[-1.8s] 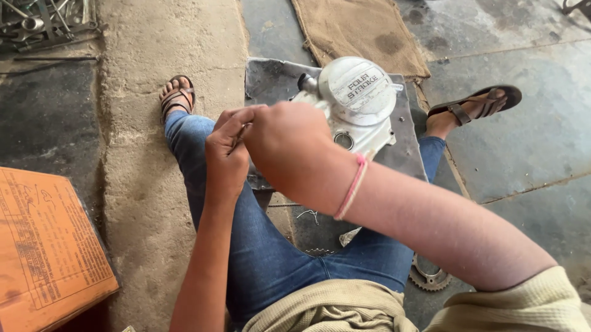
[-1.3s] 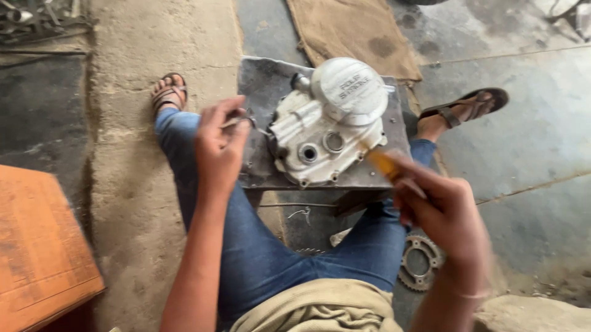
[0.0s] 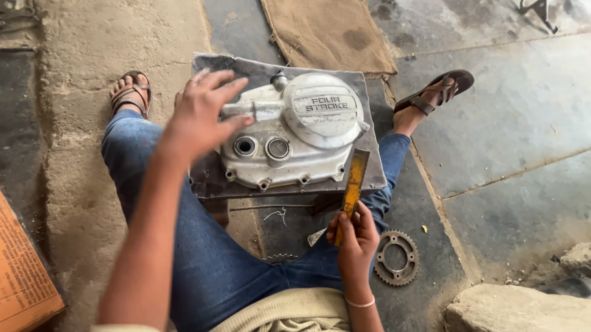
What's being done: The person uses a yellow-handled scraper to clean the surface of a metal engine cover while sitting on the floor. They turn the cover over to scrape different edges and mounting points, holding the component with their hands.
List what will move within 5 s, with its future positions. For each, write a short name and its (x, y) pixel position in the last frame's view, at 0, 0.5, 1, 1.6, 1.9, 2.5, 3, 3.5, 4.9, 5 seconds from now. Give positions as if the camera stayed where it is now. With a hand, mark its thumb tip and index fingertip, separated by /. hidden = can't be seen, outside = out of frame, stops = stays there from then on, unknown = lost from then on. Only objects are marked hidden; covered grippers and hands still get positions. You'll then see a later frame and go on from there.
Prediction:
silver metal engine cover: (294, 127) (294, 127) (294, 127) (294, 127) (294, 127) (289, 124) (330, 130) (295, 132) stops
yellow flat scraper blade: (352, 196) (355, 194) (324, 196) (338, 205) (375, 194) (402, 97) (372, 54) (353, 56) (388, 175) (390, 178)
left hand: (253, 123)/(245, 80) (295, 179)/(293, 126) (294, 163)/(293, 129) (298, 165)/(291, 131) (295, 185)/(292, 129) (246, 128)/(207, 100) (269, 146)/(222, 88) (234, 105)/(220, 130) (231, 127)/(222, 110) (231, 129)/(221, 111)
right hand: (345, 213)/(348, 197) (347, 216)/(351, 199) (333, 230)/(336, 198) (353, 231)/(356, 197) (368, 217)/(377, 193) (372, 119)/(373, 99) (385, 87)/(376, 92) (366, 78)/(362, 87) (359, 177)/(358, 148) (359, 179)/(358, 150)

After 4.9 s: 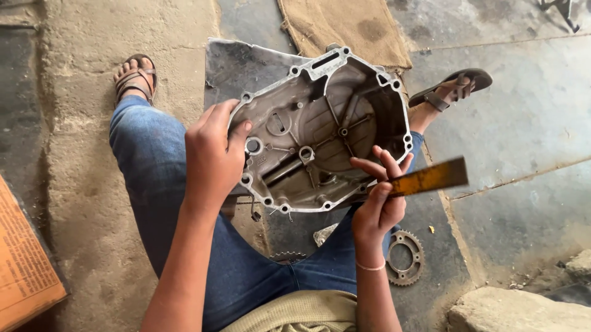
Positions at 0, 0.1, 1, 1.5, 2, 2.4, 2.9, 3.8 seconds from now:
silver metal engine cover: (321, 134) (322, 132) (331, 138) (314, 123) (315, 122) (312, 121) (333, 138) (349, 143)
yellow flat scraper blade: (417, 182) (420, 185) (405, 193) (392, 154) (431, 198) (427, 180) (408, 211) (386, 214)
left hand: (249, 122)/(240, 103) (249, 125)/(238, 105) (251, 132)/(242, 112) (246, 97)/(237, 100) (227, 93)/(231, 92) (255, 115)/(237, 112) (265, 127)/(259, 105) (334, 141)/(344, 97)
right hand: (386, 183)/(385, 151) (386, 185)/(385, 153) (379, 194)/(382, 160) (371, 162)/(377, 133) (397, 200)/(393, 165) (396, 186)/(389, 160) (392, 218)/(378, 191) (368, 223)/(352, 196)

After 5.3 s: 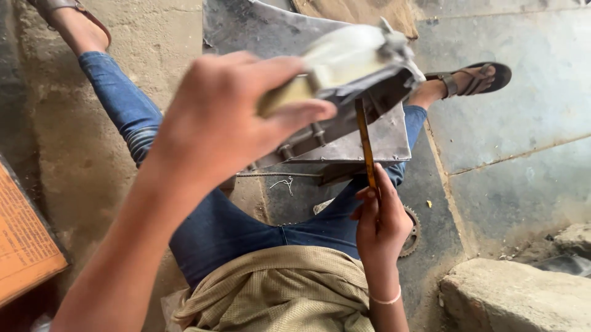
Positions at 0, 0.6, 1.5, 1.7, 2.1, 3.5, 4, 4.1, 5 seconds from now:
silver metal engine cover: (332, 92) (383, 78) (314, 88) (315, 89) (318, 89) (309, 96) (337, 99) stops
yellow flat scraper blade: (368, 155) (339, 163) (365, 166) (372, 166) (382, 168) (431, 177) (398, 175) (378, 176) (334, 154)
left hand: (342, 109)/(316, 66) (404, 79)/(350, 62) (300, 84)/(299, 62) (301, 84)/(298, 64) (310, 92)/(299, 57) (322, 75)/(272, 43) (349, 94)/(328, 44) (349, 95)/(325, 46) (332, 102)/(286, 60)
right hand: (373, 193)/(378, 166) (351, 196)/(354, 177) (338, 186)/(349, 159) (334, 188)/(340, 160) (381, 201)/(395, 176) (419, 206)/(430, 189) (386, 208)/(398, 192) (368, 205)/(386, 186) (338, 195)/(347, 166)

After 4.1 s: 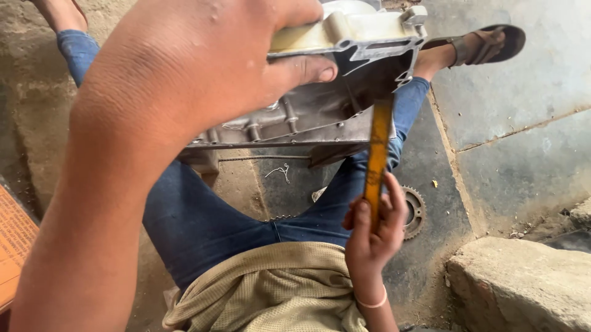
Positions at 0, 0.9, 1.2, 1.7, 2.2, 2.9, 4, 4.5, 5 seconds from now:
silver metal engine cover: (314, 78) (310, 79) (296, 83) (305, 91) (298, 94) (294, 87) (298, 77) (284, 52) (305, 55)
yellow flat scraper blade: (376, 166) (324, 143) (339, 136) (341, 129) (353, 118) (363, 112) hidden hidden (298, 114)
left hand: (323, 72)/(293, 15) (303, 81)/(246, 36) (269, 89)/(207, 40) (274, 90)/(203, 35) (257, 83)/(182, 66) (278, 86)/(207, 54) (286, 69)/(282, 17) (245, 54)/(249, 27) (279, 58)/(278, 18)
right hand: (366, 198)/(385, 176) (331, 189)/(339, 156) (342, 186)/(348, 166) (332, 188)/(330, 164) (346, 168)/(349, 133) (375, 161)/(364, 130) (326, 181)/(324, 148) unknown

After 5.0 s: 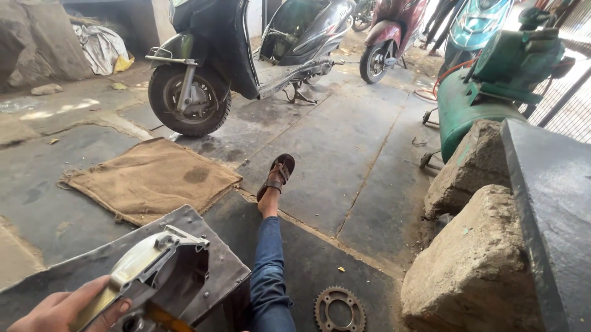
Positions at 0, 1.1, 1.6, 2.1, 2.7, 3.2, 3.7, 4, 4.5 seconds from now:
silver metal engine cover: (148, 281) (124, 317) (129, 303) (121, 306) (117, 303) (115, 306) (106, 309) (98, 313) (107, 317)
yellow flat scraper blade: (173, 321) (211, 331) (206, 330) (201, 330) outside outside outside outside outside
left hand: (124, 302)/(111, 276) (123, 295)/(103, 272) (122, 285)/(97, 261) (115, 285)/(92, 261) (106, 283)/(85, 260) (108, 282)/(86, 260) (91, 286)/(67, 269) (96, 284)/(73, 265) (104, 283)/(83, 264)
right hand: outside/(214, 331) outside (193, 316)/(192, 308) (191, 310)/(189, 300) (191, 311)/(187, 302) outside/(172, 323) outside/(173, 326) (188, 328)/(178, 316) outside

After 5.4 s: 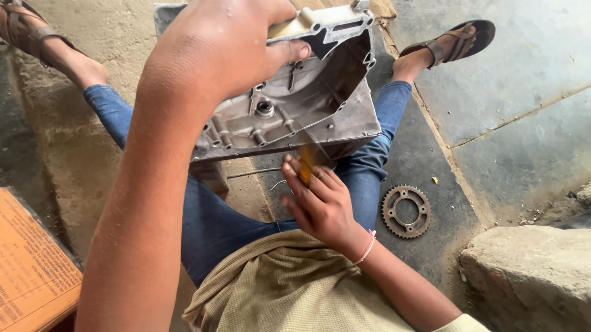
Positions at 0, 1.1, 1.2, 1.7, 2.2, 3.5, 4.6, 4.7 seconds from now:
yellow flat scraper blade: (306, 168) (322, 163) (322, 164) (319, 171) (318, 162) (387, 208) (364, 176) (383, 159)
left hand: (307, 49)/(284, 23) (307, 50)/(284, 20) (307, 49)/(286, 16) (306, 48)/(282, 18) (307, 47)/(277, 19) (304, 55)/(288, 29) (297, 52)/(283, 20) (294, 55)/(281, 18)
right hand: (281, 203)/(290, 178) (289, 193)/(299, 184) (285, 196)/(295, 185) (282, 192)/(303, 204) (281, 192)/(297, 197) (383, 189)/(410, 163) (365, 169)/(359, 155) (380, 159)/(372, 152)

